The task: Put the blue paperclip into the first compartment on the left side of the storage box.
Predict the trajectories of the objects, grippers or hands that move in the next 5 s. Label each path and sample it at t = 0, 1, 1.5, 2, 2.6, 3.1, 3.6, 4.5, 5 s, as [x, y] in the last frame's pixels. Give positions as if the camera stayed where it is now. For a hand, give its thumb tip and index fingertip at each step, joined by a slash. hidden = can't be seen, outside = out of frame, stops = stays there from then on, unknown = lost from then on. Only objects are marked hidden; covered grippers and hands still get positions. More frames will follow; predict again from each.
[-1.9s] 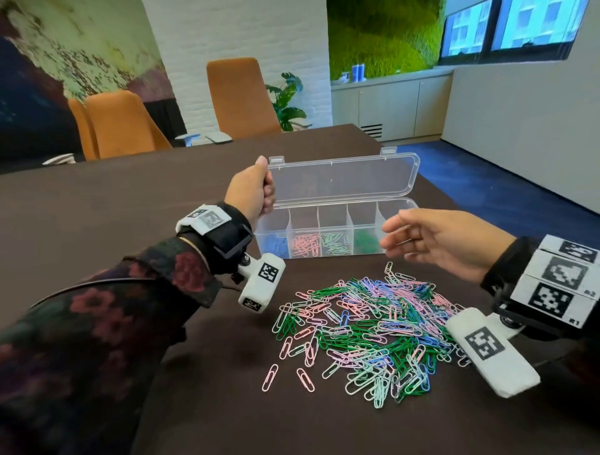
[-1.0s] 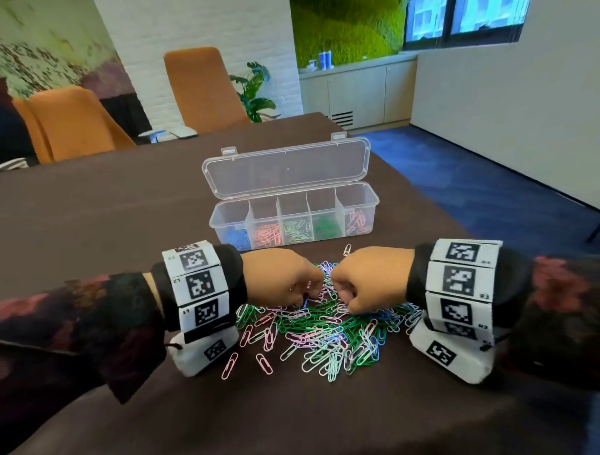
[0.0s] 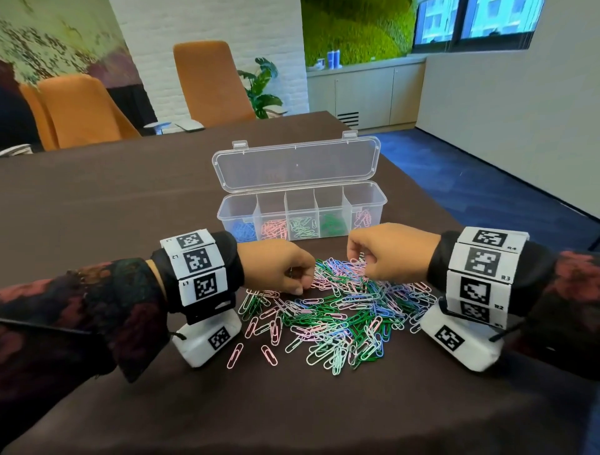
blue paperclips (first bunch): hidden hidden [301, 262] hidden hidden hidden hidden [311, 246] hidden
left hand: [304, 286]/[306, 286] [303, 268]/[307, 266] [295, 256]/[297, 258] [304, 240]/[293, 249] [310, 279]/[307, 281] [313, 284]/[308, 282] [310, 277]/[307, 276] [311, 257]/[317, 254] [369, 310]/[381, 303]
right hand: [362, 263]/[348, 259] [358, 271]/[350, 273] [350, 298]/[353, 295] [347, 267]/[361, 262] [342, 256]/[340, 257] [370, 278]/[370, 278] [370, 275]/[372, 277] [377, 310]/[389, 302] [395, 241]/[410, 249]

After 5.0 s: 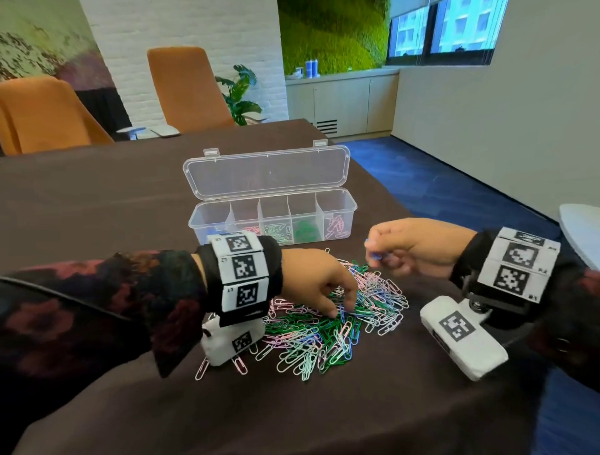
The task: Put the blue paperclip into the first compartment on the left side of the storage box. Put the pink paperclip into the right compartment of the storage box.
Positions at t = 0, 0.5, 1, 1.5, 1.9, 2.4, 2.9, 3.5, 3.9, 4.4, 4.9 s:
blue paperclips (second bunch): [377, 256] [373, 254] [340, 258] [299, 248] hidden hidden hidden hidden hidden hidden hidden
left hand: [339, 315]/[350, 307] [326, 276]/[318, 275] [285, 272]/[281, 271] [237, 240]/[239, 243] [165, 151]/[200, 192] [137, 197]/[142, 205] [161, 224]/[174, 230] [165, 223]/[176, 229] stops
right hand: [362, 247]/[376, 254] [361, 233]/[360, 244] [318, 233]/[319, 251] [283, 215]/[276, 232] [238, 136]/[229, 172] [304, 203]/[298, 203] [321, 281]/[321, 270] [331, 265]/[316, 258] [323, 268]/[314, 269] [308, 235]/[297, 241] [295, 258]/[294, 261]

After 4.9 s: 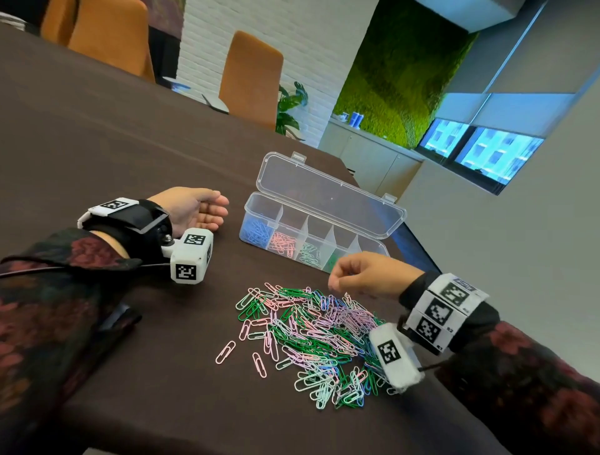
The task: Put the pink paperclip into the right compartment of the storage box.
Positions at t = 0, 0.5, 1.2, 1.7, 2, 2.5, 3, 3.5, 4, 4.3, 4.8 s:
right hand: [332, 284]/[329, 287] [336, 303]/[330, 302] [323, 297]/[331, 293] [350, 270]/[342, 257] [334, 283]/[340, 285] [335, 299]/[352, 299] [345, 285]/[357, 281] [340, 287]/[345, 286] [343, 302]/[351, 298] [346, 303]/[350, 300] [348, 299]/[350, 302]

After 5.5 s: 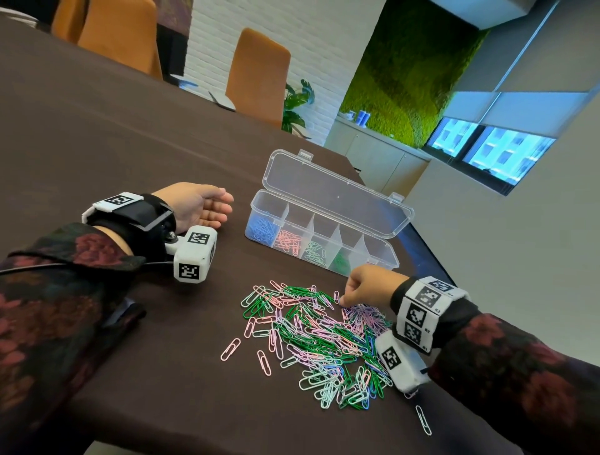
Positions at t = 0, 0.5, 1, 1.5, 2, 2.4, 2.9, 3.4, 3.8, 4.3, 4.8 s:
blue paperclips (third bunch): hidden [354, 291] [374, 279] [348, 284] [327, 224] hidden hidden hidden hidden hidden hidden
right hand: [337, 300]/[351, 298] [348, 278]/[354, 282] [365, 265]/[360, 265] [350, 290]/[357, 286] [336, 203]/[322, 204] [327, 168]/[300, 170] [395, 355]/[395, 346] [399, 403]/[413, 402] [375, 348]/[366, 315] [351, 403]/[362, 381] [373, 340]/[370, 331]

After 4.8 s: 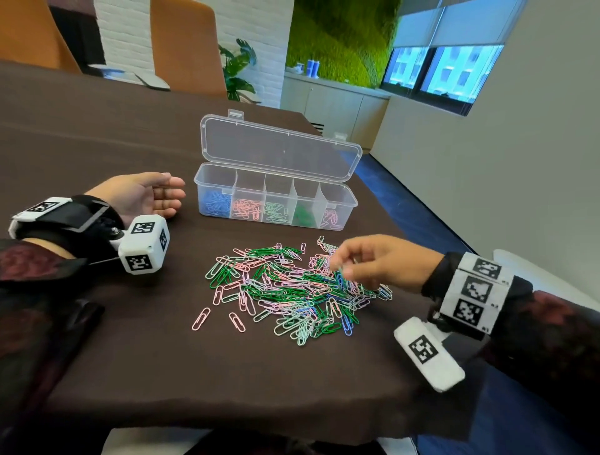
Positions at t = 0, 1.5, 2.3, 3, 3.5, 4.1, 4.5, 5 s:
right hand: [339, 276]/[334, 269] [345, 308]/[350, 300] [347, 293]/[356, 289] [360, 295]/[357, 286] [359, 306]/[365, 299] [339, 129]/[312, 142] [327, 152]/[315, 152] [261, 234]/[259, 233]

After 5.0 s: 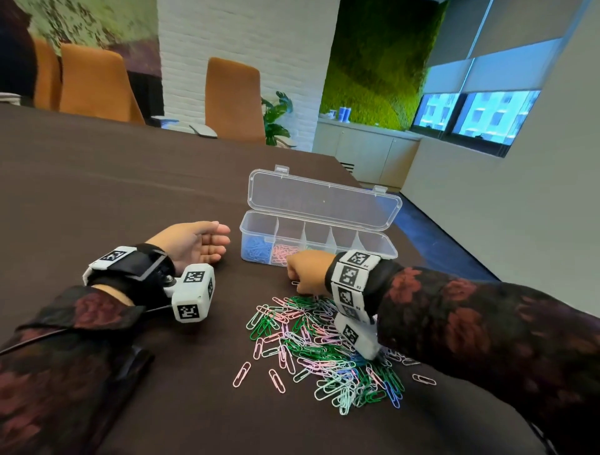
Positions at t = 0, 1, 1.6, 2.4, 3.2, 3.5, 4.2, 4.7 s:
pale green paperclip: [295, 282] [258, 305] [282, 291] [314, 272] [318, 273] hidden hidden hidden
right hand: [298, 283]/[296, 282] [262, 307]/[269, 298] [270, 357]/[268, 347] [305, 269]/[300, 259] [305, 266]/[304, 260] [289, 279]/[297, 283] [290, 307]/[300, 303] [286, 315]/[293, 310]

